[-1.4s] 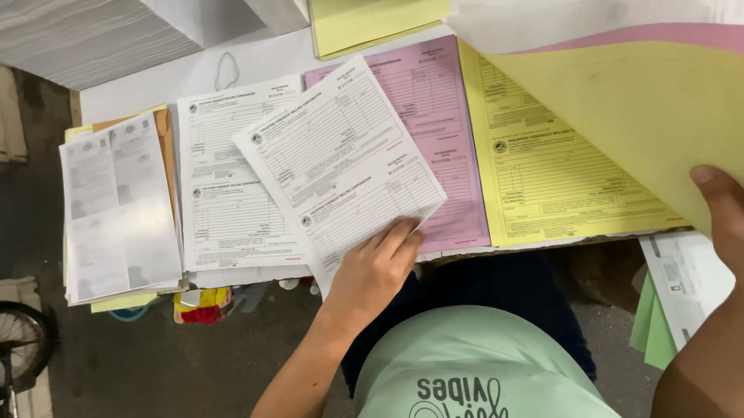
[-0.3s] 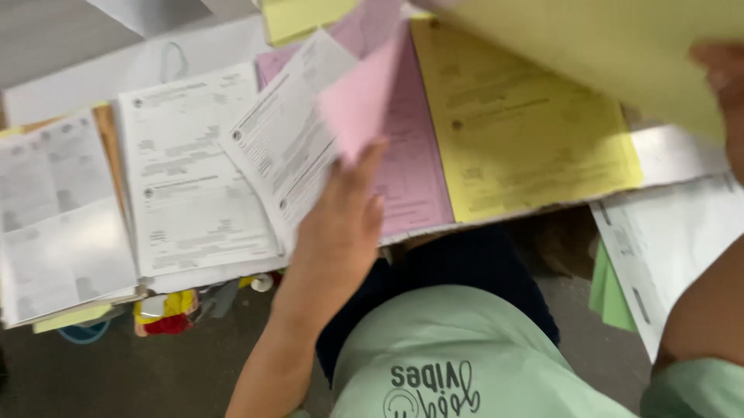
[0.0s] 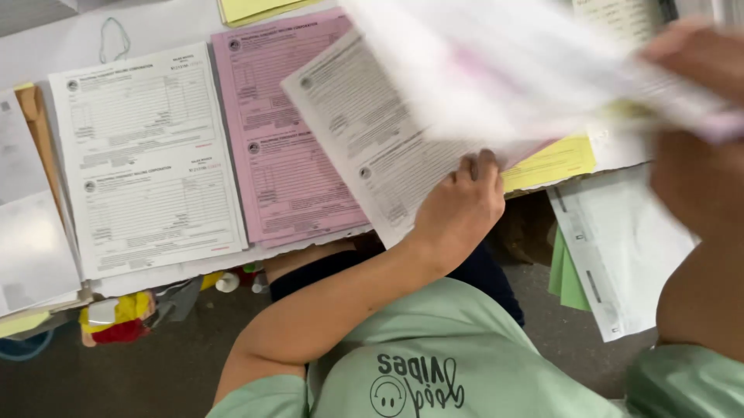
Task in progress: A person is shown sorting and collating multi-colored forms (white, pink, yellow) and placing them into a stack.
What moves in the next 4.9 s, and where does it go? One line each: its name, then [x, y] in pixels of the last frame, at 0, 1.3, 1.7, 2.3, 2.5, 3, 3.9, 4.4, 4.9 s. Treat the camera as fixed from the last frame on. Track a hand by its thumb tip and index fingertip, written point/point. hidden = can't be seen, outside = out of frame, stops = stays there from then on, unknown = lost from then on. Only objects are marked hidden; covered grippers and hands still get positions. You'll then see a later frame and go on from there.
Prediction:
bundle of collated white, pink and yellow forms: [523, 64] [525, 43] [536, 44] [556, 46] [575, 69] [561, 65] [624, 25] [433, 94] [430, 93]
white form: [149, 160] [149, 160] [149, 160] [147, 167] [161, 161] [292, 157] [334, 105] [407, 201] [408, 177]
pink form: [279, 139] [279, 139] [279, 139] [279, 139] [279, 139] [279, 139] [406, 102] hidden hidden
left hand: [473, 187]/[477, 165] [498, 288]/[508, 281] [221, 254]/[212, 234] [158, 248]/[146, 244] [212, 239]/[212, 226] [349, 238]/[349, 230] [387, 217]/[398, 176] [480, 189]/[478, 186] [486, 188]/[487, 178]
right hand: [587, 106]/[556, 90] [578, 175]/[571, 150] unknown

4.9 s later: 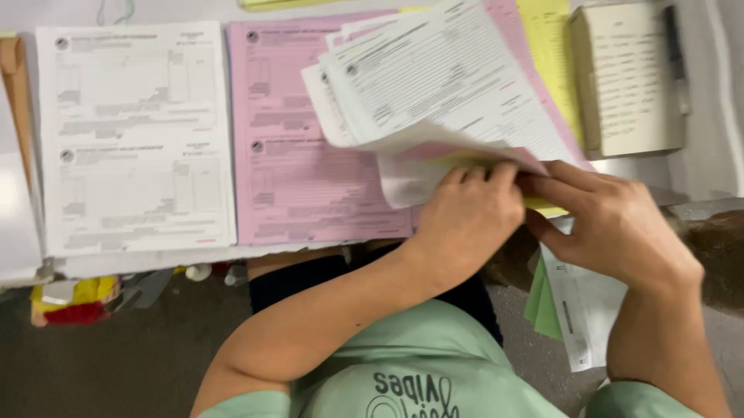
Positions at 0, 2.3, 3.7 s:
bundle of collated white, pink and yellow forms: [448, 93] [566, 39] [566, 66]
white form: [134, 139] [57, 122] [283, 87]
pink form: [296, 151] [296, 151] [319, 170]
left hand: [494, 201]/[495, 190] [104, 252]/[90, 250] [287, 227]/[283, 205]
right hand: [539, 215]/[529, 189] [633, 125]/[620, 115] [627, 116]/[625, 106]

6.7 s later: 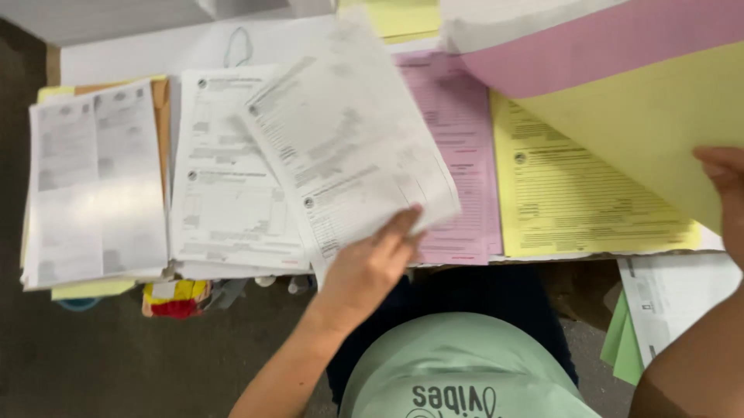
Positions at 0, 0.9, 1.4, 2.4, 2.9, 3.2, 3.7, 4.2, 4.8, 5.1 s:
bundle of collated white, pink and yellow forms: [628, 93] [628, 93] [591, 91] [522, 86] [533, 89] [545, 92] [551, 102] [628, 20] [554, 57] [563, 51]
white form: [349, 151] [363, 144] [401, 112] [465, 183] hidden hidden hidden hidden hidden hidden
pink form: [459, 163] [431, 208] [487, 13] [504, 150] hidden hidden hidden hidden hidden hidden
left hand: [396, 244]/[411, 229] [401, 235]/[392, 229] [462, 188]/[494, 136] [569, 201]/[570, 196] [514, 109]/[437, 55] [389, 64]/[359, 32] [398, 137]/[370, 103] [419, 157]/[394, 123] [401, 155]/[360, 113] [413, 140]/[408, 98]
right hand: [716, 169]/[700, 168] [683, 161]/[685, 151] unknown

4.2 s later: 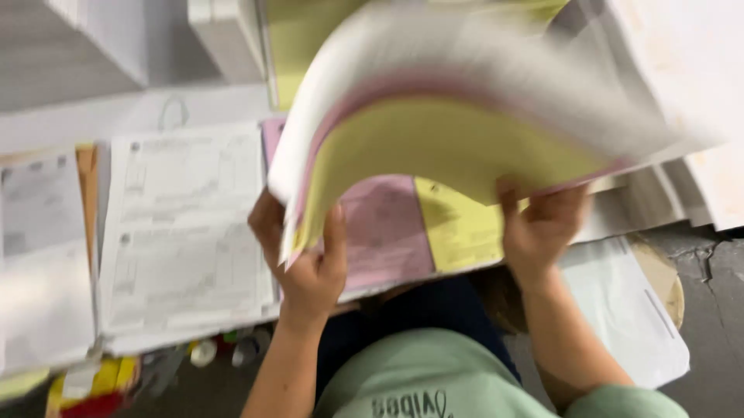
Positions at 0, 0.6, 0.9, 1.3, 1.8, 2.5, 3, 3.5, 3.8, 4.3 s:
bundle of collated white, pink and yellow forms: [453, 116] [423, 143] [422, 144] [425, 176] [425, 167] [425, 200] [420, 218] [445, 272] [389, 255] [456, 149]
left hand: [336, 209]/[315, 185] [326, 211]/[290, 182] [334, 200]/[326, 170] [321, 218]/[281, 187] [318, 207]/[297, 183] [323, 251]/[304, 222] [305, 247]/[274, 226] [338, 265]/[322, 251] [314, 236]/[241, 199] [327, 229]/[300, 200]
right hand: [498, 184]/[540, 157] [482, 191]/[504, 171] [483, 175]/[484, 168] [494, 189]/[507, 169] [508, 186]/[528, 163] [511, 228]/[532, 198] [485, 222]/[494, 199] [434, 253]/[431, 204] [486, 203]/[481, 190] [476, 196]/[515, 164]

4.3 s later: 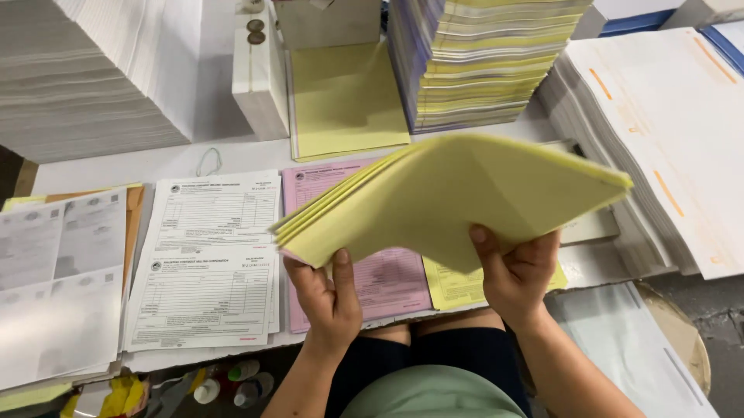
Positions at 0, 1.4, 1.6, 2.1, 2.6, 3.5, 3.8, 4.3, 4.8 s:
bundle of collated white, pink and yellow forms: [448, 197] [356, 104] [357, 118] [319, 130] [319, 130] [319, 130] [319, 130] [319, 130] hidden
white form: [203, 261] [203, 261] [203, 261] [203, 261] [218, 246] [206, 261] [191, 214] [225, 267] [286, 241]
white form: hidden hidden hidden hidden hidden hidden [210, 285] [210, 285] [221, 268]
left hand: [349, 260]/[328, 237] [402, 257]/[395, 224] [403, 256]/[395, 223] [405, 330]/[416, 313] [223, 357]/[221, 353] [233, 327]/[223, 305] [231, 326]/[212, 306] [260, 317]/[259, 311] [201, 322]/[197, 316]
right hand: [473, 238]/[504, 212] [396, 111]/[408, 82] [396, 123]/[405, 81] [270, 318]/[253, 277] [249, 324]/[244, 312] [236, 294]/[254, 286] [256, 259]/[231, 214] [276, 308]/[267, 262] [342, 307]/[354, 290]

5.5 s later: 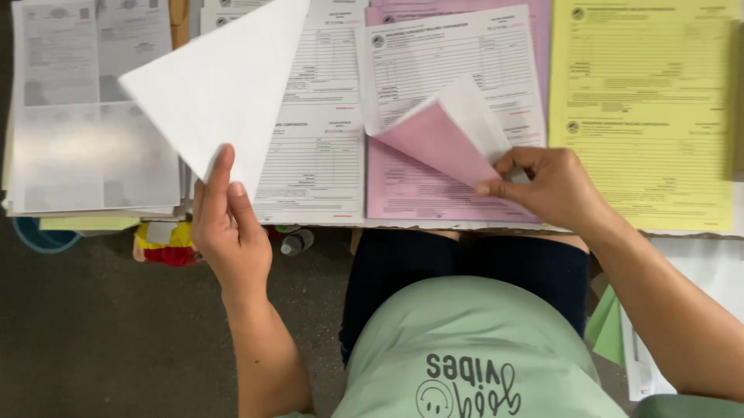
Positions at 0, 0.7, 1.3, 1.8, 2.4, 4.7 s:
white form: [453, 75] [622, 122] [635, 84] [600, 96] [551, 112] hidden
pink form: [442, 151] [726, 160] [652, 166] [653, 151] [654, 130] [601, 91]
yellow form: [642, 116] [642, 116] [596, 189] outside [591, 176] [603, 165]
white form: [227, 93] [414, 121] [427, 95] [452, 97] [506, 193] hidden
pink form: hidden [505, 159] [445, 164] [554, 81] hidden hidden
white form: [314, 139] [314, 139] [314, 139] [314, 139] [314, 139] [330, 160]
left hand: [238, 182]/[231, 155] [414, 221]/[407, 210] [382, 188]/[377, 183] [493, 178]/[522, 141] [579, 213]/[577, 207] [321, 231]/[345, 202]
right hand: [487, 183]/[498, 172] [618, 233]/[629, 215] [647, 211]/[663, 201] outside [615, 228]/[608, 193] [633, 218]/[620, 205]

